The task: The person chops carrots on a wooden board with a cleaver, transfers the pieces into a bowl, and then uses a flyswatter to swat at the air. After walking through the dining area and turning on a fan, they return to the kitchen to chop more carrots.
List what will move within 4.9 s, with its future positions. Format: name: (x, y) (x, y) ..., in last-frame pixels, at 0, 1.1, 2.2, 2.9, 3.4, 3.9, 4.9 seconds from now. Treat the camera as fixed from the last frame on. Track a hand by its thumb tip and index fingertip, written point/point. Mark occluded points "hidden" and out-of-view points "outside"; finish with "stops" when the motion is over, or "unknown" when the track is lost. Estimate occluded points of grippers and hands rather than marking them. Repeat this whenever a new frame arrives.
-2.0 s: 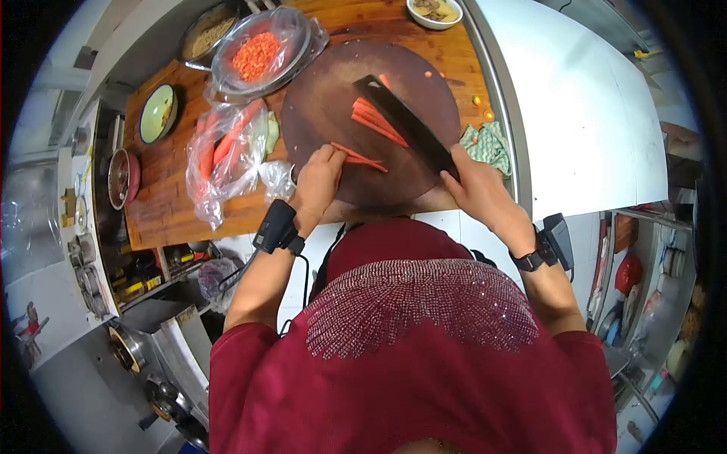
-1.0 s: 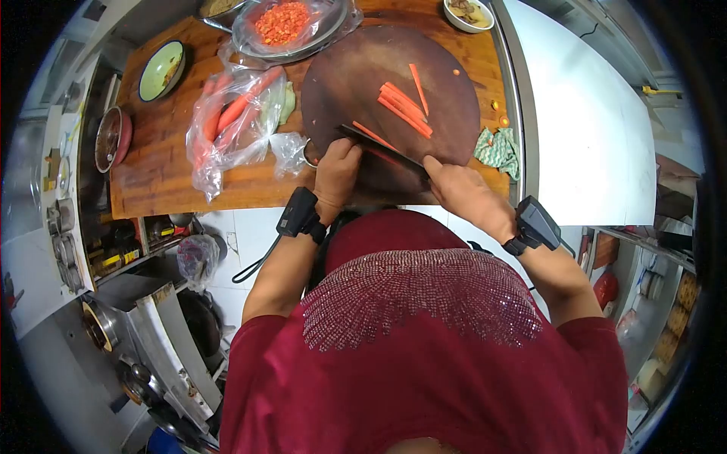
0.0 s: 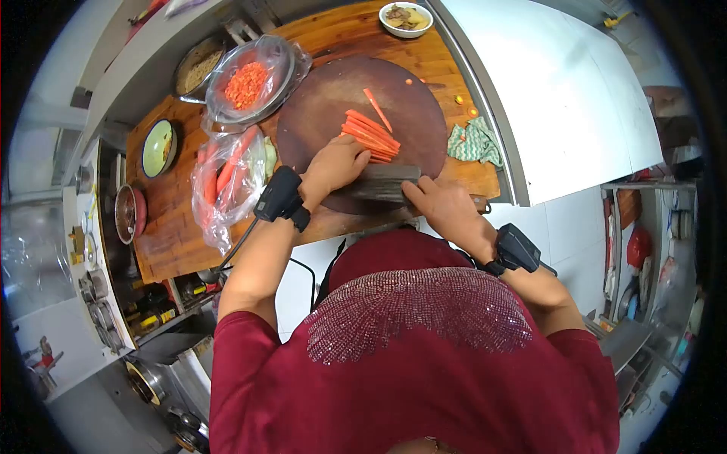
steel cleaver with wooden handle: (384, 182) (410, 124) (356, 109) (348, 112) (341, 110) (341, 115) (337, 121)
bunch of cut carrot pieces: (370, 135) (356, 127) (361, 133) (363, 134) (364, 133) (362, 134) (361, 139)
left hand: (368, 153)/(361, 152) (357, 144)/(337, 122) (344, 133)/(341, 129) stops
right hand: (426, 201)/(415, 189) (440, 166)/(434, 136) (395, 137)/(368, 103) (392, 141)/(365, 106) (382, 146)/(358, 110) (387, 150)/(364, 114) (375, 157)/(350, 119)

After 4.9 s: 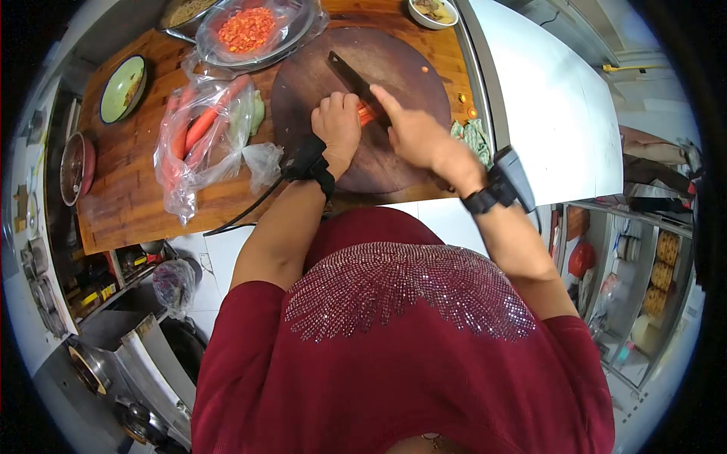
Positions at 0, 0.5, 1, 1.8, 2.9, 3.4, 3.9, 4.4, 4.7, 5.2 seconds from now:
steel cleaver with wooden handle: (361, 89) (355, 91) (354, 91) (349, 99) (339, 104) (340, 104) (335, 107) (332, 109) (332, 113) (334, 116)
left hand: (354, 107)/(354, 104) (354, 108)/(353, 104) (351, 108)/(350, 103) (337, 116)/(337, 108) (337, 118)/(336, 108) (337, 117)/(335, 108) (333, 123)/(332, 114) (332, 122)/(330, 113) (331, 122)/(328, 111) (321, 121)/(320, 113)
right hand: (393, 137)/(376, 91) (392, 131)/(376, 89) (386, 126)/(367, 80) (388, 151)/(371, 108) (375, 154)/(358, 109) (376, 147)/(361, 102) (372, 161)/(355, 117) (371, 153)/(353, 107) (363, 160)/(349, 114) (366, 161)/(351, 114)

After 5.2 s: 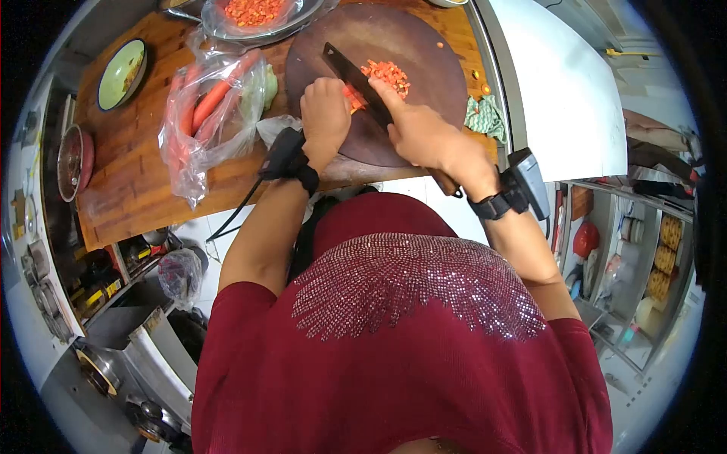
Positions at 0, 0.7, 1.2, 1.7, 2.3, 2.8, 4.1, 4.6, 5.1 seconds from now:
steel cleaver with wooden handle: (359, 85) (347, 81) (355, 85) (356, 82) (351, 83) (349, 81) (345, 93) (380, 69) (416, 73)
right hand: (393, 131)/(376, 84) (383, 131)/(364, 87) (389, 127)/(372, 79) (391, 117)/(370, 69) (390, 125)/(370, 78) (388, 123)/(368, 75) (378, 141)/(368, 93) (403, 119)/(406, 73) (455, 109)/(437, 86)

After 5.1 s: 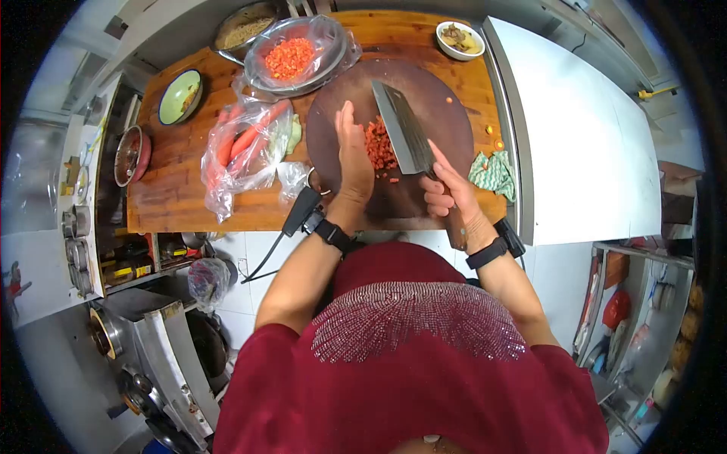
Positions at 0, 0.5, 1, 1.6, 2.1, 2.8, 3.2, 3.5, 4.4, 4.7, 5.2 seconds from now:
steel cleaver with wooden handle: (403, 129) (410, 157) (442, 155) (455, 145) (406, 142) (380, 124) (317, 40) (297, 35) (314, 60) (413, 50) (418, 127)
bunch of cut carrot pieces: (379, 145) (373, 158) (392, 144) (383, 142) (385, 135) (383, 124) (328, 39) (311, 32) (293, 57) stops
left hand: (377, 131)/(355, 104) (345, 137)/(376, 119) (382, 128)/(372, 114) (384, 145)/(351, 114) (400, 135)/(375, 109) (381, 107)/(372, 94) (318, 20)/(316, 12) (313, 37)/(310, 23) (277, 28)/(277, 33) (296, 41)/(290, 25) (206, 85)/(222, 92)
right hand: (437, 163)/(427, 142) (445, 191)/(436, 157) (458, 196)/(464, 167) (466, 190)/(475, 158) (423, 188)/(430, 152) (394, 174)/(405, 134) (322, 82)/(346, 48) (294, 70)/(319, 44) (331, 112)/(354, 75) (420, 83)/(445, 67) (435, 168)/(445, 140)

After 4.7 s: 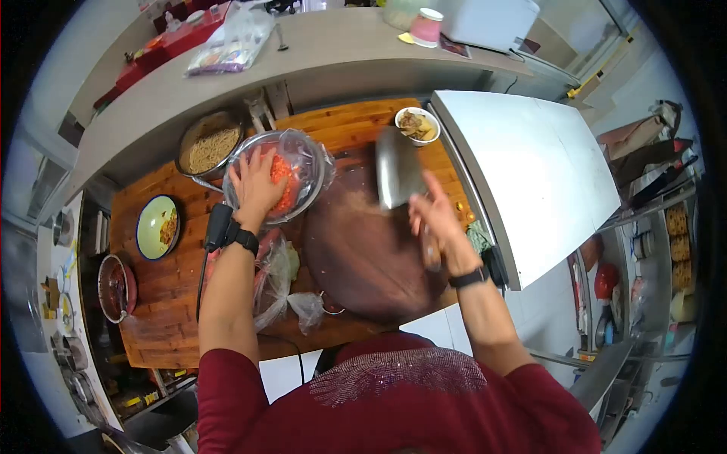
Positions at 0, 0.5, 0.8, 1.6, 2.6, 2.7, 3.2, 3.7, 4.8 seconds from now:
steel cleaver with wooden handle: (400, 170) (412, 236) (409, 229) (407, 230) (404, 236) stops
left hand: (278, 168)/(268, 150) (200, 229)/(217, 234) (255, 289)/(242, 253) (237, 284)/(230, 260) (415, 305)/(409, 299) (429, 314)/(424, 302) (508, 303)/(509, 308) (588, 273)/(588, 272) (613, 193)/(611, 190)
right hand: (411, 201)/(424, 174) (434, 267)/(433, 238) (428, 263)/(427, 242) (427, 262)/(427, 257) (457, 289)/(456, 272) (479, 301)/(478, 286) (584, 304)/(579, 296) (611, 288)/(609, 283) (613, 202)/(614, 203)

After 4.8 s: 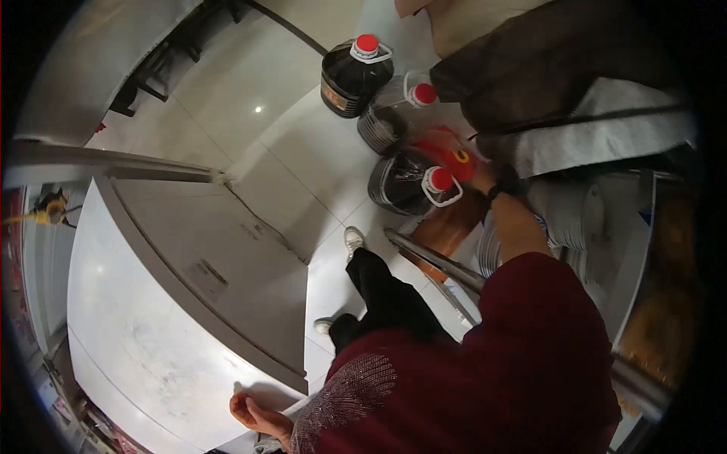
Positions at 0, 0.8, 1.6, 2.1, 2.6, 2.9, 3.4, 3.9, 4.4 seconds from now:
red-handled flyswatter: hidden hidden outside hidden hidden hidden hidden (99, 450) hidden
left hand: (245, 400)/(234, 394) (260, 397)/(234, 392) outside outside outside outside outside outside outside
right hand: (471, 175)/(475, 171) (446, 150)/(444, 144) outside outside outside outside unknown

